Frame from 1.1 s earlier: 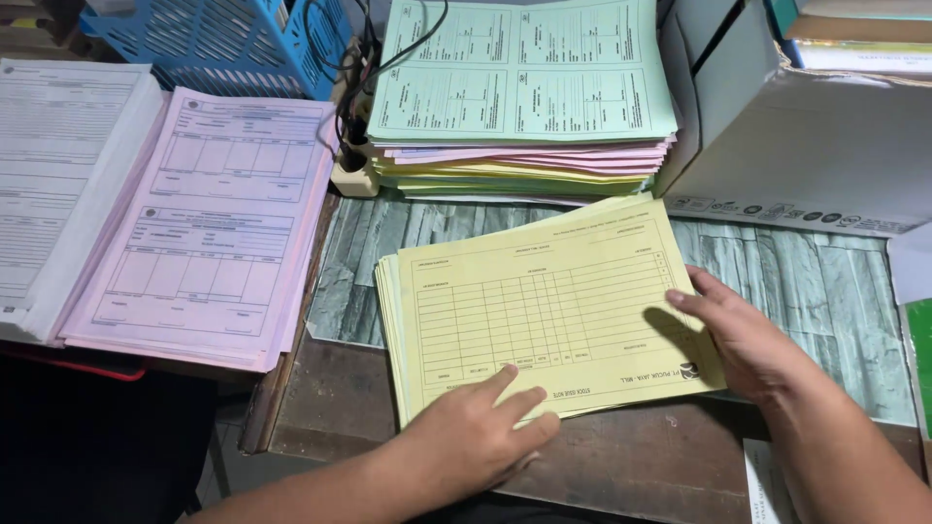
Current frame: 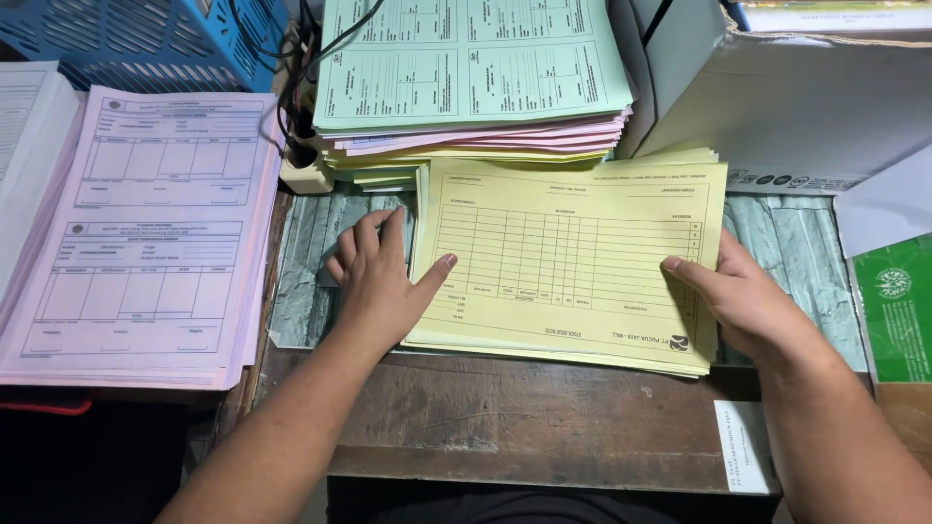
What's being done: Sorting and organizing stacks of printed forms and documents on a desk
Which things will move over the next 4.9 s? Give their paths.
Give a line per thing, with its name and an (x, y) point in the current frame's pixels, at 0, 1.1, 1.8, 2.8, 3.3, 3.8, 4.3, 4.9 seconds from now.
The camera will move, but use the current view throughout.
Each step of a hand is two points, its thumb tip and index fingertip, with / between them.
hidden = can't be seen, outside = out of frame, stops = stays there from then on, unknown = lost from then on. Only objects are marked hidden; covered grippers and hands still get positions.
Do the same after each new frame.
stack of yellow printed forms: (565, 265) (578, 327) (518, 363) (605, 299) (608, 279) (551, 292) (470, 269) (470, 274)
left hand: (451, 260)/(402, 212) (452, 346)/(461, 281) (423, 351)/(425, 319) (419, 362)/(418, 322) (444, 322)/(426, 293) (386, 287)/(365, 311) (371, 242)/(350, 222) (500, 373)/(516, 330)
right hand: (670, 264)/(669, 225) (678, 343)/(674, 309) (662, 445)/(620, 346) (729, 392)/(788, 338) (749, 342)/(786, 313) (704, 320)/(702, 288) (601, 262)/(604, 239) (617, 269)/(613, 251)

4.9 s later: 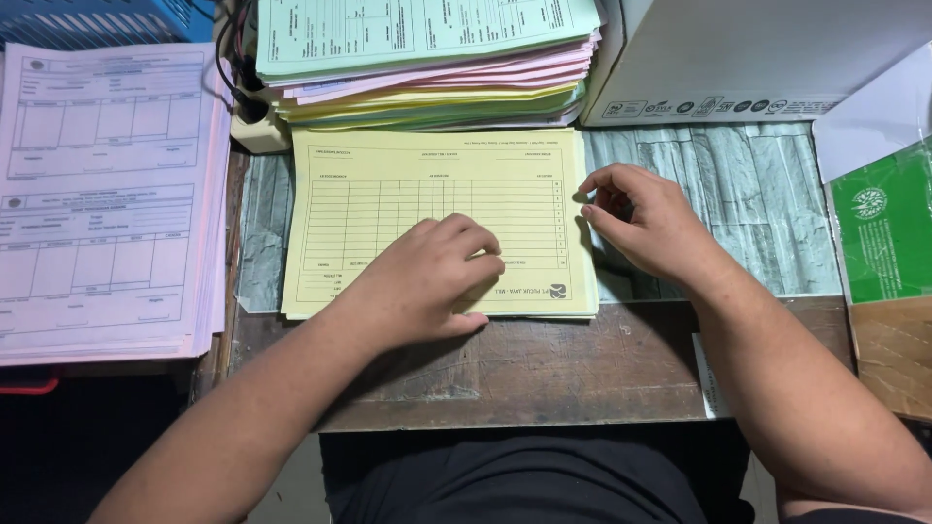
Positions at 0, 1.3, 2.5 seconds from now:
stack of yellow printed forms: (440, 223) (447, 220) (453, 209)
left hand: (478, 322)/(490, 277) (355, 188)/(279, 157) (349, 200)/(341, 167)
right hand: (591, 207)/(587, 189) (592, 215)/(592, 172) (590, 212)/(613, 174)

